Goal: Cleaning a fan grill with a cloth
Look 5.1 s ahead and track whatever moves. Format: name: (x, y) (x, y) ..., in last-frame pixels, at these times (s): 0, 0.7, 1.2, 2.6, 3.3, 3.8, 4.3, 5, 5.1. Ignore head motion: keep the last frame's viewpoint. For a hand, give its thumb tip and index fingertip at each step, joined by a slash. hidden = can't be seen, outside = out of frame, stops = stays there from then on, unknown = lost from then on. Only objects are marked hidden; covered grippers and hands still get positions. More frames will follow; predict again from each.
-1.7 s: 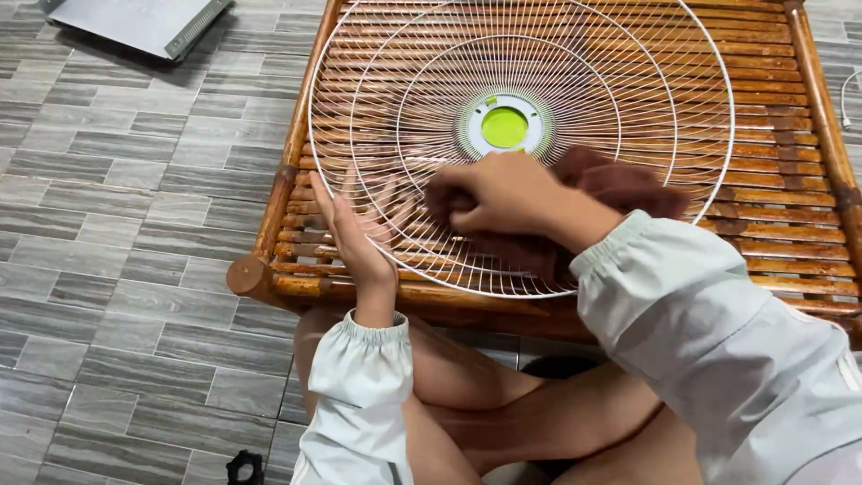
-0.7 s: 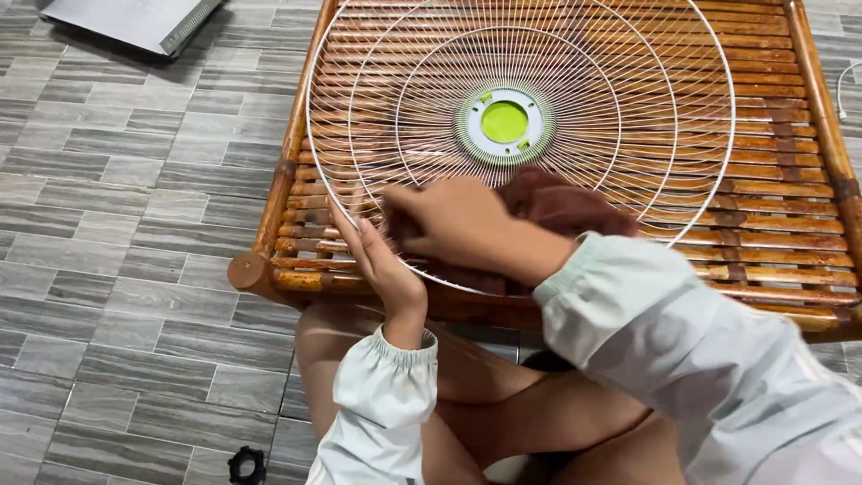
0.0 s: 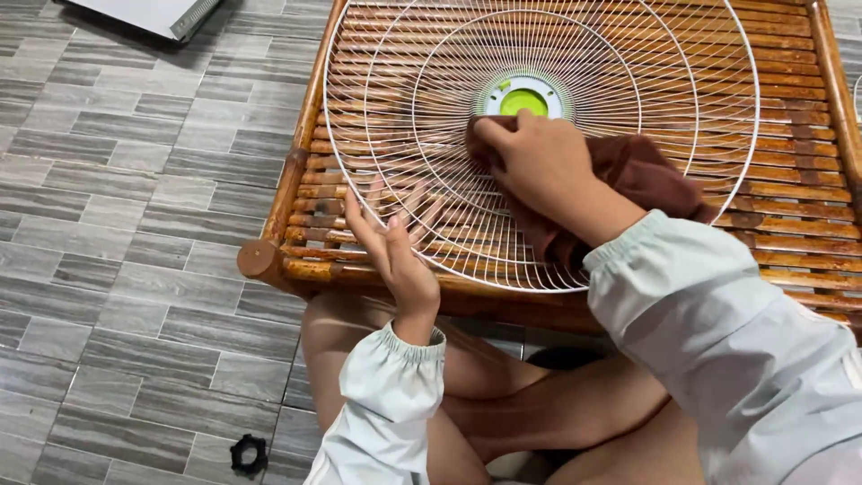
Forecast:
white wire fan grill with green hub: (524, 105) (544, 111) (541, 113) (514, 114) (513, 108) (518, 110) (522, 112) (522, 103) (522, 103)
brown cloth: (606, 182) (484, 229) (595, 183) (520, 236) (599, 173) (595, 172) (492, 242) (582, 167) (572, 170)
left hand: (399, 212)/(352, 180) (399, 217)/(374, 178) (422, 220)/(401, 219) (376, 205)/(327, 175) (380, 206)/(328, 177) (386, 206)/(334, 173) (360, 217)/(325, 194) (385, 202)/(341, 173) (382, 196)/(341, 168)
right hand: (491, 164)/(479, 130) (402, 199)/(385, 165) (492, 179)/(467, 148) (418, 251)/(389, 216) (482, 135)/(471, 131) (488, 164)/(468, 137) (392, 236)/(358, 191) (472, 126)/(454, 111) (462, 149)/(437, 124)

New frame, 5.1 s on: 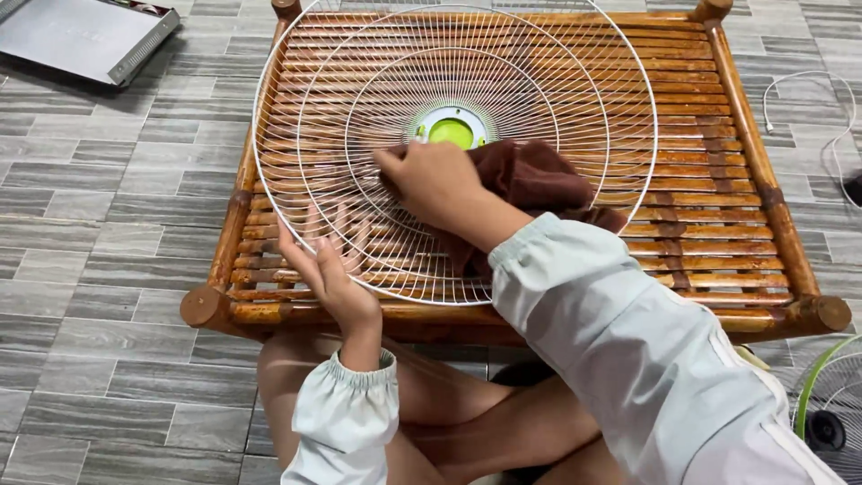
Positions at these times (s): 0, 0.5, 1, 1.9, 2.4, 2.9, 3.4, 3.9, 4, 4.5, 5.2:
brown cloth: (509, 191) (434, 254) (481, 226) (405, 254) (491, 217) (528, 188) (452, 239) (513, 201) (518, 194) (483, 220) (505, 216)
left hand: (322, 231)/(278, 206) (297, 241)/(279, 226) (310, 236)/(270, 222) (312, 231)/(298, 204) (306, 240)/(298, 223) (305, 222)/(285, 197) (307, 223)/(317, 193) (347, 249)/(295, 219) (346, 247)/(291, 217) (320, 224)/(294, 197) (317, 235)/(301, 204)
right hand: (404, 177)/(378, 154) (340, 252)/(305, 197) (366, 234)/(341, 198) (321, 244)/(302, 195) (386, 211)/(369, 181) (427, 188)/(415, 144) (345, 258)/(322, 217) (414, 187)/(399, 155) (421, 166)/(410, 138) (372, 230)/(349, 191) (401, 199)/(389, 189)

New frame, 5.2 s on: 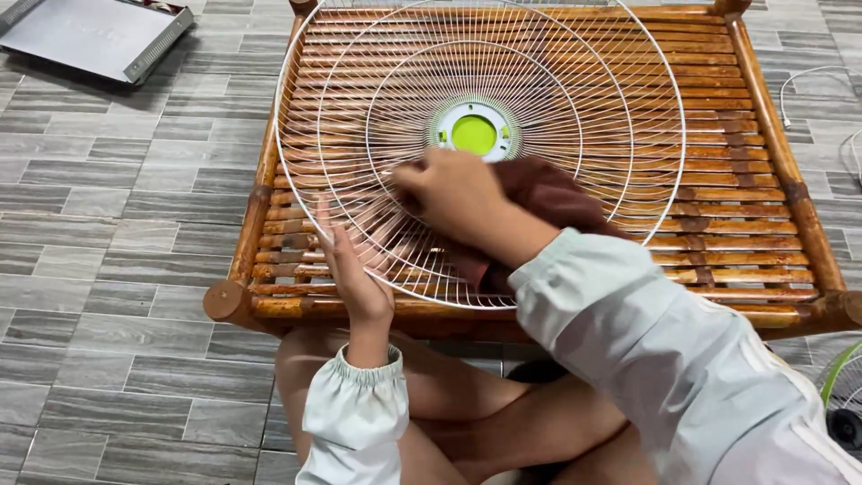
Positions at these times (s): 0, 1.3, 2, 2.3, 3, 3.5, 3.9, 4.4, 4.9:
white wire fan grill with green hub: (473, 135) (475, 133) (451, 142) (446, 135) (457, 141) (459, 140) stops
brown cloth: (519, 205) (518, 196) (548, 182) (533, 192) (519, 195) (482, 230) (502, 197) (464, 231) (477, 229)
left hand: (332, 223)/(315, 193) (348, 213)/(318, 217) (321, 229)/(267, 198) (316, 228)/(267, 199) (329, 237)/(271, 206) (324, 238)/(277, 212) (330, 234)/(280, 202) (315, 227)/(281, 208) (315, 225)/(288, 203)
right hand: (414, 188)/(401, 178) (420, 180)/(405, 171) (433, 193)/(421, 184) (416, 232)/(394, 210) (415, 189)/(391, 175) (377, 285)/(333, 243) (398, 188)/(381, 166) (356, 266)/(332, 232) (366, 248)/(343, 215)

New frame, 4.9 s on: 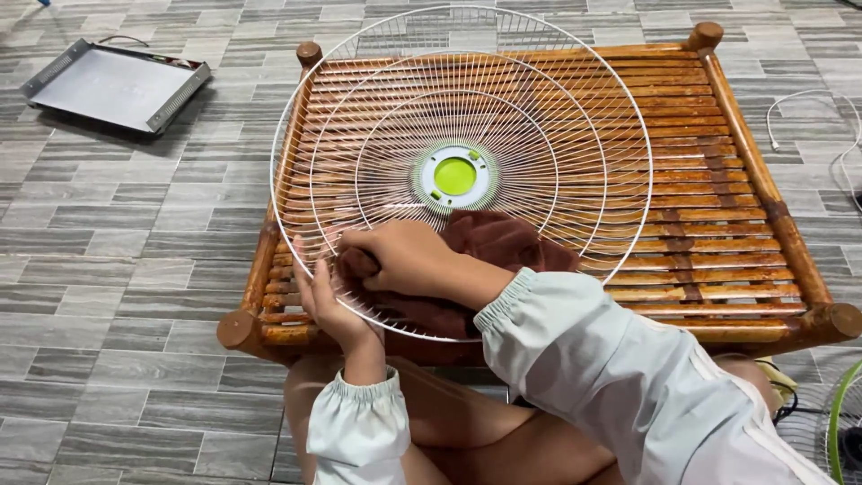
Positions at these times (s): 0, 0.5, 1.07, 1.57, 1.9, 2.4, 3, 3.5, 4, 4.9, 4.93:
brown cloth: (471, 256) (488, 238) (452, 287) (513, 227) (470, 254) (488, 246) (493, 239) (485, 247) (510, 227) (520, 226) (521, 223)
left hand: (320, 257)/(296, 238) (332, 261)/(293, 239) (321, 266)/(297, 243) (339, 265)/(282, 241) (315, 265)/(291, 248) (325, 263)/(296, 245) (329, 264)/(287, 246) (320, 261)/(292, 245) (331, 262)/(288, 248) stops
right hand: (368, 278)/(346, 247) (376, 251)/(359, 243) (357, 299)/(338, 272) (414, 192)/(401, 186) (366, 288)/(339, 258) (385, 253)/(366, 224) (387, 267)/(384, 236) (379, 265)/(353, 245) (413, 231)/(402, 200) (420, 207)/(413, 199) (421, 197)/(414, 189)

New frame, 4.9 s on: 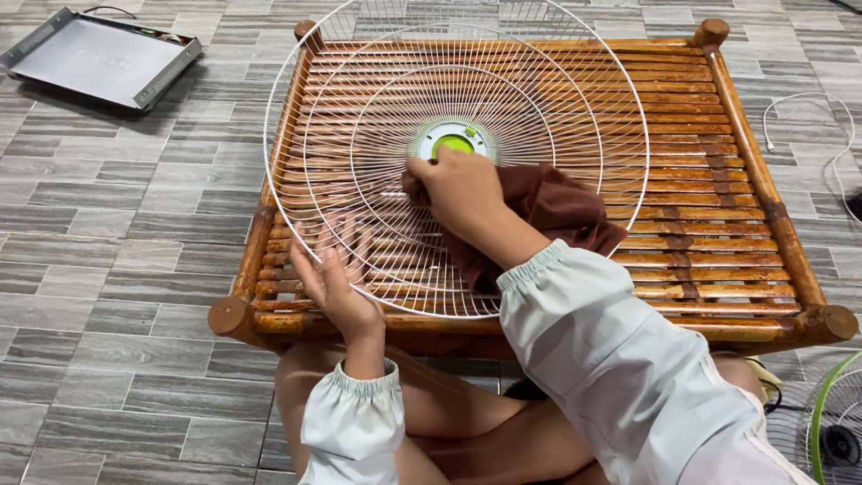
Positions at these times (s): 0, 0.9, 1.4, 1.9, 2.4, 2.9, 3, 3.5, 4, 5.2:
white wire fan grill with green hub: (454, 152) (457, 157) (459, 155) (454, 156) (458, 156) (455, 155) (453, 156) (454, 158) (432, 157) (480, 173)
brown cloth: (523, 213) (474, 267) (532, 209) (517, 221) (503, 231) (519, 217) (511, 220) (487, 242) (518, 204) (501, 247)
left hand: (333, 240)/(293, 218) (329, 248)/(299, 233) (336, 245)/(297, 226) (333, 247)/(289, 233) (331, 242)/(302, 222) (332, 244)/(299, 229) (330, 245)/(298, 229) (331, 239)/(302, 219) (362, 288)/(328, 270) (452, 324)/(364, 279)
right hand: (421, 182)/(415, 174) (404, 300)/(380, 276) (429, 185)/(426, 177) (422, 262)/(403, 233) (415, 259)/(399, 234) (421, 233)/(397, 198) (416, 253)/(394, 220) (409, 280)/(396, 255) (418, 215)/(410, 200) (414, 271)/(415, 260)

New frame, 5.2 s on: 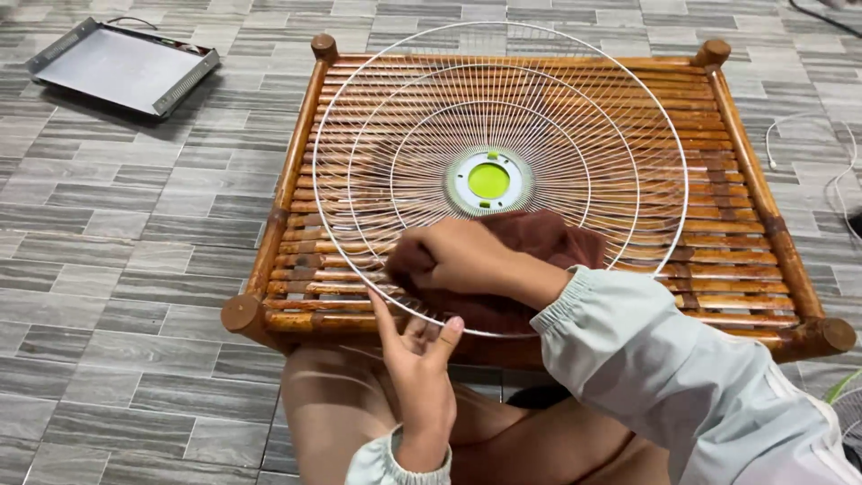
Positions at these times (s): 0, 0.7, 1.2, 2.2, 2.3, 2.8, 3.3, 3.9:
white wire fan grill with green hub: (490, 181) (503, 175) (507, 176) (499, 171) (494, 172) (484, 172) (496, 170) (494, 180)
brown cloth: (509, 253) (508, 256) (550, 236) (510, 252) (512, 250) (572, 205) (530, 242) (501, 254)
left hand: (460, 328)/(375, 282) (485, 328)/(396, 278) (497, 328)/(394, 280) (510, 326)/(425, 288) (515, 333)/(419, 290) (371, 272)/(352, 253) (389, 279)/(366, 257) (422, 292)/(386, 271)
right hand: (423, 275)/(425, 264) (428, 279)/(419, 267) (452, 250)/(456, 234) (414, 283)/(420, 270) (427, 278)/(420, 260) (481, 216)/(475, 194) (436, 266)/(421, 243) (409, 283)/(395, 256)

